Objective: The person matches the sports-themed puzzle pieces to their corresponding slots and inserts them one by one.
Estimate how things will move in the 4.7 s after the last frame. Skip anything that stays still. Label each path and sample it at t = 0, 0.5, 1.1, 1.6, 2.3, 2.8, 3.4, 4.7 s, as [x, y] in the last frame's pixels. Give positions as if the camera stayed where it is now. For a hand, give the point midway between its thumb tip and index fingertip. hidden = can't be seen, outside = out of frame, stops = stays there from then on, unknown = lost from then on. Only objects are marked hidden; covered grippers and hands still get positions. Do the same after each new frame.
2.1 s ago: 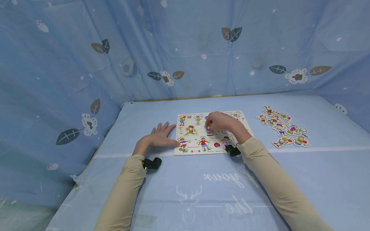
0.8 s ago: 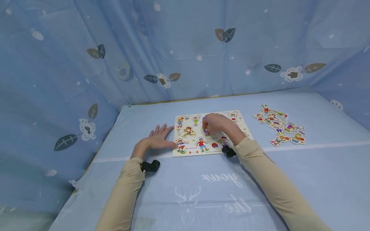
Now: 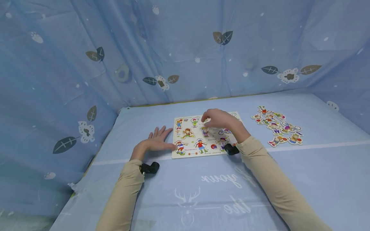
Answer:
right hand: [202, 124] [214, 113] [234, 102] [257, 104] [256, 115] [255, 118] [255, 118] [254, 114]

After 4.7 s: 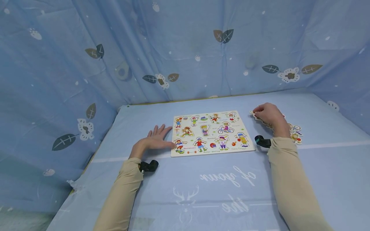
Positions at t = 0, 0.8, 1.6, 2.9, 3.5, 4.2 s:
puzzle piece of child in red and white: [256, 116] [240, 116] [234, 119] stops
right hand: [254, 114] [238, 112] [229, 118] stops

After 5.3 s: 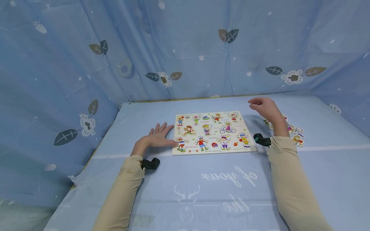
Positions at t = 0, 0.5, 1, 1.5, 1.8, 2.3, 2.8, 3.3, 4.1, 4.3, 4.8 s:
skateboarder puzzle piece: [270, 120] [270, 120] [270, 120] [269, 120] [269, 119] [268, 118] [267, 116] [264, 115] [260, 113] [254, 111] [246, 108]
right hand: [248, 104] [263, 106] [269, 115] [267, 118] [267, 118] [267, 116] [266, 114] [262, 113] [257, 110] [251, 109] [243, 106]

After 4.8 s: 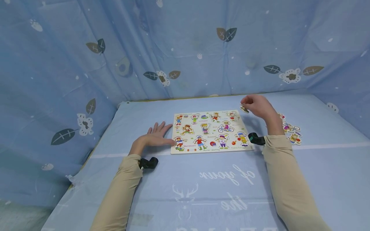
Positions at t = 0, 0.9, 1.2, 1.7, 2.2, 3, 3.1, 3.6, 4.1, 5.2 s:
skateboarder puzzle piece: [245, 107] [225, 103] [214, 106] [197, 117] [185, 132] [182, 143] stops
right hand: [241, 105] [221, 100] [209, 104] [193, 116] [180, 131] [181, 145] [182, 145] [182, 149] [177, 145] [210, 99]

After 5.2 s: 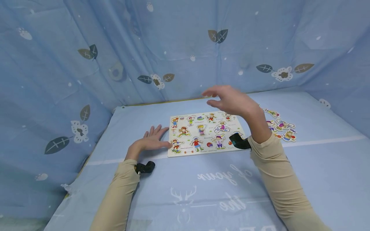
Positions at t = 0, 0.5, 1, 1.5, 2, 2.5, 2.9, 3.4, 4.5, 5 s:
puzzle piece of child in white shirt and purple shorts: [271, 126] [271, 126] [271, 126] [271, 126] [271, 126] [271, 126] [271, 126] [269, 125] [270, 117] [264, 112]
right hand: [204, 100] [236, 82] [264, 74] [294, 75] [303, 92] [286, 104] [271, 116] [268, 124] [268, 115] [262, 111]

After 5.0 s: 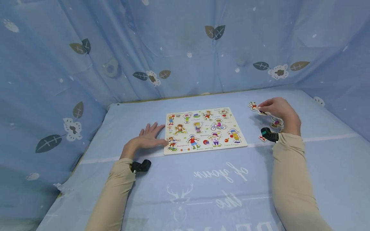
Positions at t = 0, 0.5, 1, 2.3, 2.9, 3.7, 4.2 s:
puzzle piece of child in white shirt and purple shorts: [260, 110] [256, 109] [247, 109] [224, 123] [215, 134] [215, 138] [215, 139]
right hand: [258, 109] [253, 108] [244, 108] [222, 122] [215, 130] [215, 134] [214, 134]

